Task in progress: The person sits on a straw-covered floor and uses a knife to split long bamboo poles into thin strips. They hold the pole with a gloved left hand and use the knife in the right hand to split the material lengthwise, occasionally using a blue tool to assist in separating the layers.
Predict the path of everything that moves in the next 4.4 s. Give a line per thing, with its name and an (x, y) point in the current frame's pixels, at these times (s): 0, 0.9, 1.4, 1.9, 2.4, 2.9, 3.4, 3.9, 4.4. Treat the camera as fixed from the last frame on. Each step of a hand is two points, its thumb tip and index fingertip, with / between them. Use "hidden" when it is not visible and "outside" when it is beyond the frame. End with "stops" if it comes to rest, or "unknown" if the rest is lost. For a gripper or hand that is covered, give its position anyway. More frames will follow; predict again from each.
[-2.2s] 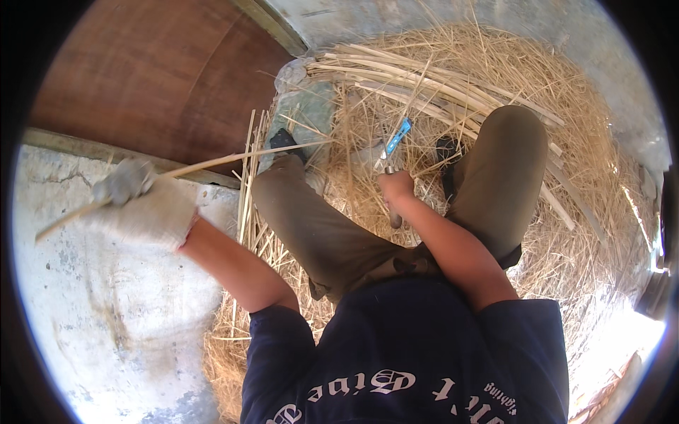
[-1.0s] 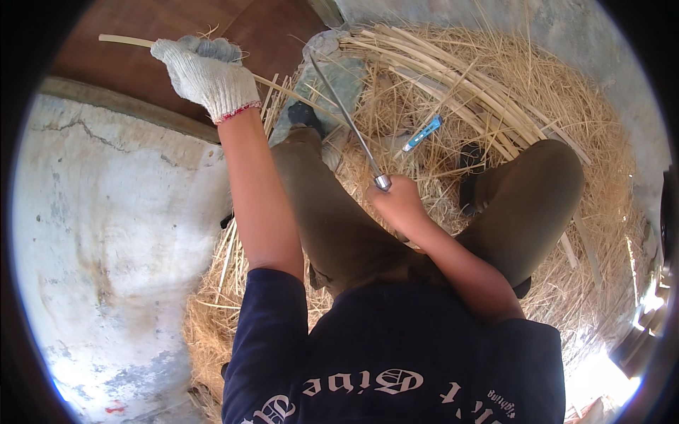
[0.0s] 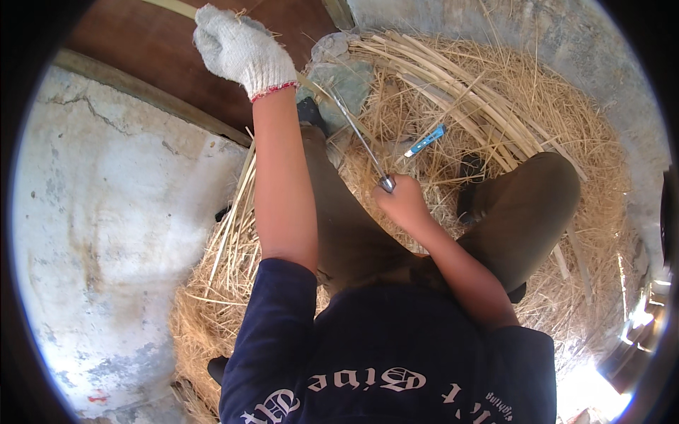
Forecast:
long flat bamboo strip: (271, 55) (269, 49) (273, 55) (274, 66) (283, 47) (297, 24) (298, 34) (310, 33) (318, 42)
long knife with wooden handle: (369, 151) (367, 143) (353, 142) (358, 149) (383, 165) (381, 151) (391, 154) (392, 139) (386, 159)
left hand: (204, 16)/(226, 18) (207, 11)/(236, 15) (212, 11)/(240, 19) (200, 23)/(227, 30) (217, 2)/(243, 7) outside outside/(274, 4) outside/(295, 7) outside/(298, 9)

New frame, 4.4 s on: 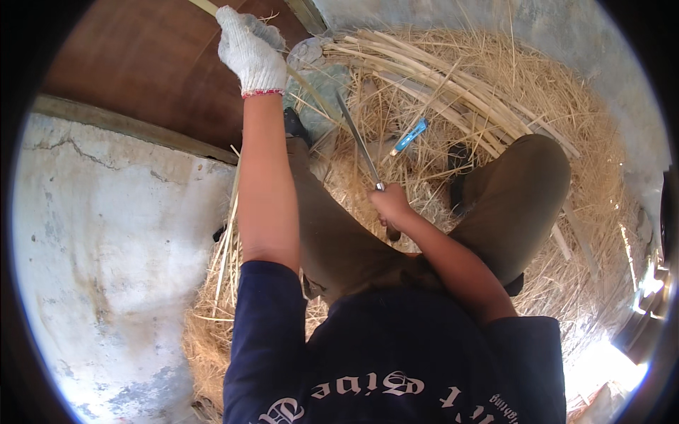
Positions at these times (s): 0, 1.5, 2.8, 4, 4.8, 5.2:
long flat bamboo strip: (276, 57) (176, 184) (250, 65) (240, 71) (252, 59) (255, 60)
long knife with wooden handle: (368, 161) (417, 141) (354, 144) (351, 140) (358, 134) (362, 143)
left hand: (220, 11)/(250, 28) (77, 273)/(122, 288) (194, 34)/(230, 79) (188, 43)/(223, 81) (208, 35)/(242, 70) (199, 47)/(243, 73)
right hand: (371, 193)/(376, 204) (395, 153)/(395, 160) (359, 187)/(365, 200) (356, 191)/(363, 197) (360, 185)/(366, 194) (361, 191)/(366, 201)

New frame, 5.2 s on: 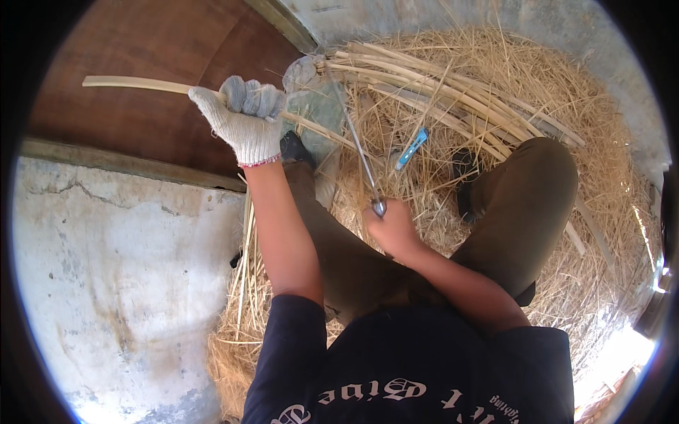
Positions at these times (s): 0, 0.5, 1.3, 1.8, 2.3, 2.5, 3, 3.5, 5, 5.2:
long flat bamboo strip: (242, 101) (241, 110) (242, 111) (237, 122) (233, 126) (238, 133) stops
long knife with wooden handle: (364, 164) (367, 186) (370, 187) (362, 173) (353, 182) (376, 193) (366, 191) (365, 184) (404, 202) (390, 196)
left hand: (185, 97)/(233, 115) (178, 104)/(226, 120) (181, 110)/(230, 123) (173, 124)/(222, 130) (169, 133)/(218, 135) (170, 146)/(218, 144) (175, 153)/(223, 151) (180, 147)/(226, 149) (183, 140)/(226, 143) (182, 137)/(226, 144)
right hand: (368, 213)/(374, 222) (369, 218)/(376, 221) (373, 218)/(381, 224) (369, 210)/(377, 217) (371, 218)/(378, 222) (379, 220)/(386, 223) (378, 224)/(387, 223) (386, 221)/(394, 219) (404, 222)/(412, 221) (398, 224)/(408, 223)

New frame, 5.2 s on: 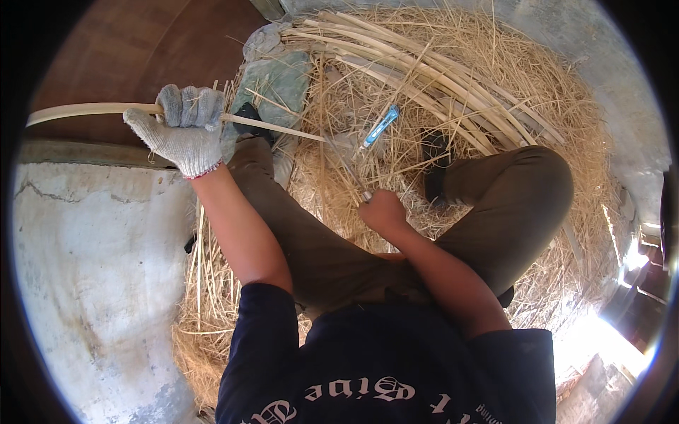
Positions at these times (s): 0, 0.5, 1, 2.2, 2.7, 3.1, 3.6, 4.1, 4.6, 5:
long flat bamboo strip: (186, 111) (167, 170) (195, 207) (201, 124) (199, 121) (194, 121) (188, 124) (183, 125) stops
long knife with wooden handle: (354, 177) (342, 169) (334, 159) (363, 174) (367, 173) (363, 180) (369, 169) (364, 167) (363, 178) (365, 177)
left hand: (119, 119)/(171, 123) (72, 251)/(116, 222) (111, 393)/(124, 343) (170, 108)/(187, 142) (146, 104)/(189, 133) (144, 107)/(188, 131) (142, 114)/(187, 110) (139, 116)/(185, 124) (139, 112)/(185, 123) (140, 114)/(184, 130)
right hand: (363, 207)/(373, 206) (357, 201)/(365, 201) (354, 193)/(361, 195) (359, 194)/(362, 202) (365, 199)/(372, 204) (361, 203)/(369, 205) (368, 192)/(374, 200) (362, 196)/(369, 203) stops

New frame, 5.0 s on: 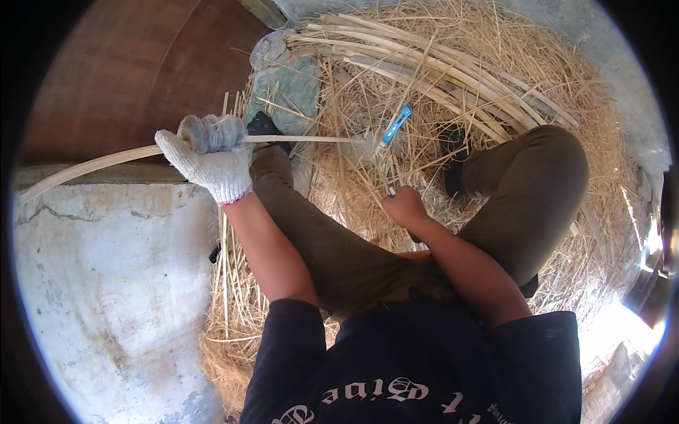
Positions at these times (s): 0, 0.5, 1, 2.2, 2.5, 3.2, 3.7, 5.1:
long flat bamboo strip: (198, 144) (199, 142) (191, 145) (194, 147) (194, 148) (207, 162) (219, 203) (246, 207)
long knife with wooden handle: (384, 177) (388, 181) (383, 172) (388, 173) (387, 180) (364, 163) (359, 135) (416, 122)
left hand: (153, 133)/(199, 145) (153, 135)/(198, 155) (155, 140)/(195, 129) (153, 145)/(194, 138) (152, 142)/(195, 138) (114, 198)/(161, 196) (102, 355)/(134, 333) (181, 225)/(217, 228)
right hand: (386, 200)/(394, 204) (387, 204)/(395, 206) (386, 199)/(392, 200) (389, 198)/(396, 198) (390, 204)/(397, 204) (381, 196)/(387, 197) (383, 174)/(390, 175) (392, 128)/(383, 138)

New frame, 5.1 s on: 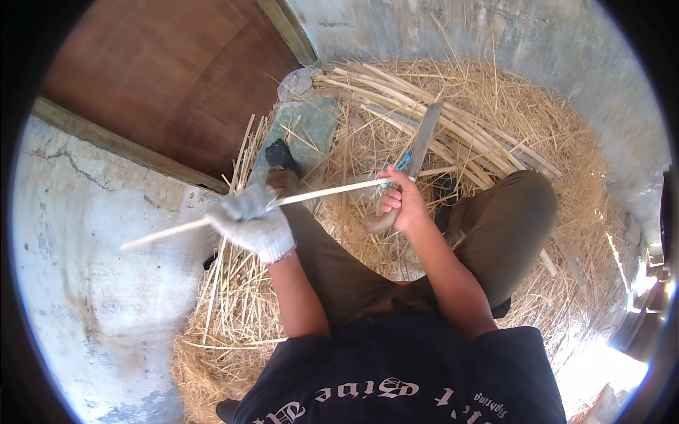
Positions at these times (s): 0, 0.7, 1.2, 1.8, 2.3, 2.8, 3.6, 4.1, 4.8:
long flat bamboo strip: (265, 206) (246, 175) (262, 147) (262, 155) (254, 144) (245, 141) (246, 160) (255, 139) (259, 148)
long knife with wooden handle: (414, 164) (389, 158) (351, 117) (336, 127) (331, 133) (324, 133) (318, 135) (322, 130) (346, 131)
left hand: (205, 207)/(237, 217) (304, 166)/(324, 175) (329, 161)/(348, 155) (338, 162)/(344, 168) (332, 162)/(340, 172) (334, 166)/(339, 171) (329, 169)/(335, 177) (335, 168)/(342, 178) (356, 175)/(365, 176)
right hand: (393, 167)/(384, 176) (374, 173)/(381, 192) (337, 132)/(354, 137) outside/(260, 408) (256, 391)/(254, 341) (261, 375)/(255, 328) (270, 342)/(255, 302) (287, 342)/(265, 309) (340, 163)/(347, 179)

